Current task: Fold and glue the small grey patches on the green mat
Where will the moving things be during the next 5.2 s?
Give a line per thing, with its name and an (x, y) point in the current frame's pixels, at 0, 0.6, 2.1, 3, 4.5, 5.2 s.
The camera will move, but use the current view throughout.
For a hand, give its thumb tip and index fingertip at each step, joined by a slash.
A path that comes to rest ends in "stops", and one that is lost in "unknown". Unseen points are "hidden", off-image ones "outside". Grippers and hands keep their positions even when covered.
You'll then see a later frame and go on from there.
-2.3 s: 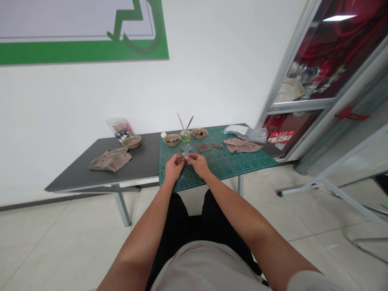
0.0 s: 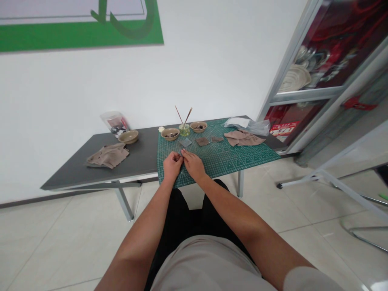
light grey square patch: (182, 153) (182, 152) (183, 152) (186, 148) (169, 150) (169, 150)
left hand: (182, 156)/(179, 160) (181, 155)/(181, 152) (182, 156)/(182, 153) (177, 152)/(175, 151) (180, 157)/(178, 151) (182, 155)/(178, 147)
right hand: (185, 158)/(178, 151) (186, 155)/(182, 149) (186, 155)/(182, 151) (189, 148)/(186, 146) (204, 125)/(204, 123) (184, 145)/(186, 143)

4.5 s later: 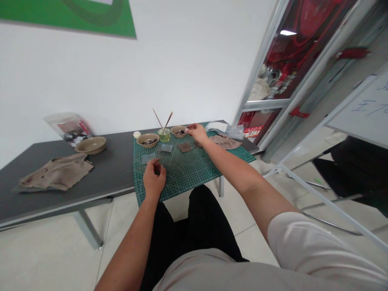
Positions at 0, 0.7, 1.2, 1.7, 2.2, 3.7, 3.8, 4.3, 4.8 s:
wooden-handled brush: (168, 121) (168, 121) (168, 121) (170, 121) (168, 122) (181, 154) (181, 156) (183, 156) (180, 144)
right hand: (186, 131)/(186, 128) (166, 153)/(168, 151) (169, 120)/(175, 118) (167, 116)/(168, 114) (164, 116)/(166, 117) (191, 141)/(190, 148) (191, 145)/(190, 151) (192, 146)/(192, 151) (193, 133)/(191, 139)

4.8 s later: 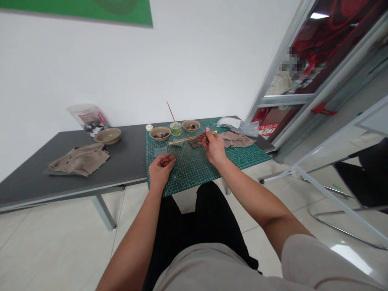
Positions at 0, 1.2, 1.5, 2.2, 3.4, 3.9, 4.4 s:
wooden-handled brush: (192, 138) (190, 107) (187, 112) (183, 111) (179, 115) stops
right hand: (207, 127)/(203, 134) (195, 95)/(195, 104) (190, 103)/(191, 109) (187, 102)/(188, 109) (177, 115)/(178, 119) (174, 132)/(174, 124) (172, 131)/(175, 122)

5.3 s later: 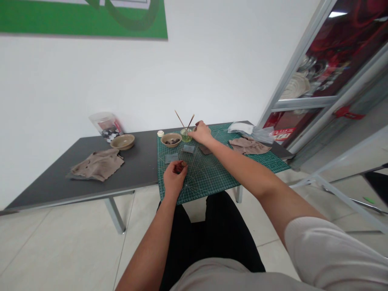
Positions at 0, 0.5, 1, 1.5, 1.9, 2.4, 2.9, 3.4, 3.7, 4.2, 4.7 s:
left hand: (186, 166)/(183, 163) (186, 168)/(183, 166) (185, 165)/(181, 160) (184, 166)/(182, 162) (183, 167)/(178, 158) (183, 168)/(180, 159) (181, 169)/(175, 158) (179, 171)/(175, 158) (180, 171)/(177, 159) stops
right hand: (187, 134)/(195, 126) (182, 167)/(184, 157) (202, 133)/(204, 123) (199, 135)/(202, 129) (202, 136)/(205, 130) (177, 135)/(176, 133) (165, 143)/(168, 142) (166, 144)/(165, 144) (166, 143)/(166, 144) (165, 142)/(166, 142) (165, 140)/(168, 139)

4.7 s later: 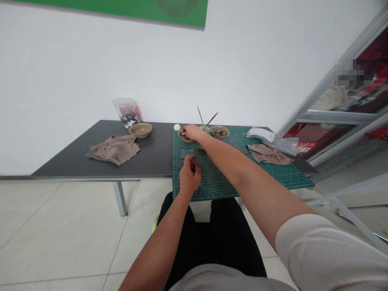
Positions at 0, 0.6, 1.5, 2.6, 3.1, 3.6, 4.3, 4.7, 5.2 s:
dark grey-brown patch: hidden hidden (248, 153) (248, 153) (248, 153) (240, 156) (222, 166) (221, 167) (216, 170)
small dark brown piece: (184, 133) (185, 128) (201, 164) (199, 166) (199, 166) (199, 166) (200, 162) (200, 164) (200, 166)
left hand: (196, 167)/(195, 157) (195, 166)/(195, 157) (205, 168)/(206, 164) (204, 169)/(201, 165) (204, 169)/(201, 167) (202, 168)/(201, 167) (205, 166)/(204, 162) (204, 165)/(203, 162) (205, 169)/(204, 165)
right hand: (182, 134)/(184, 134) (183, 128)/(184, 128) (206, 165)/(201, 163) (233, 150)/(238, 146) (231, 152)/(238, 149) (229, 154)/(239, 145) (209, 161)/(209, 159) (205, 163)/(206, 159) (203, 167)/(205, 162)

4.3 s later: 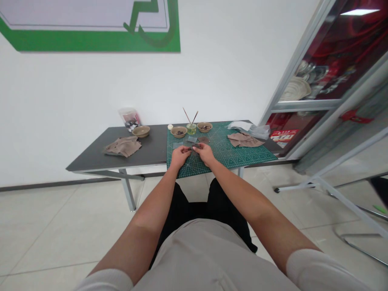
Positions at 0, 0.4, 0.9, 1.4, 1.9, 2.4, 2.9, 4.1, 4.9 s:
right hand: (193, 149)/(194, 148) (190, 150)/(192, 148) (189, 154)/(191, 151) (188, 155)/(191, 152) (189, 151)/(190, 152) stops

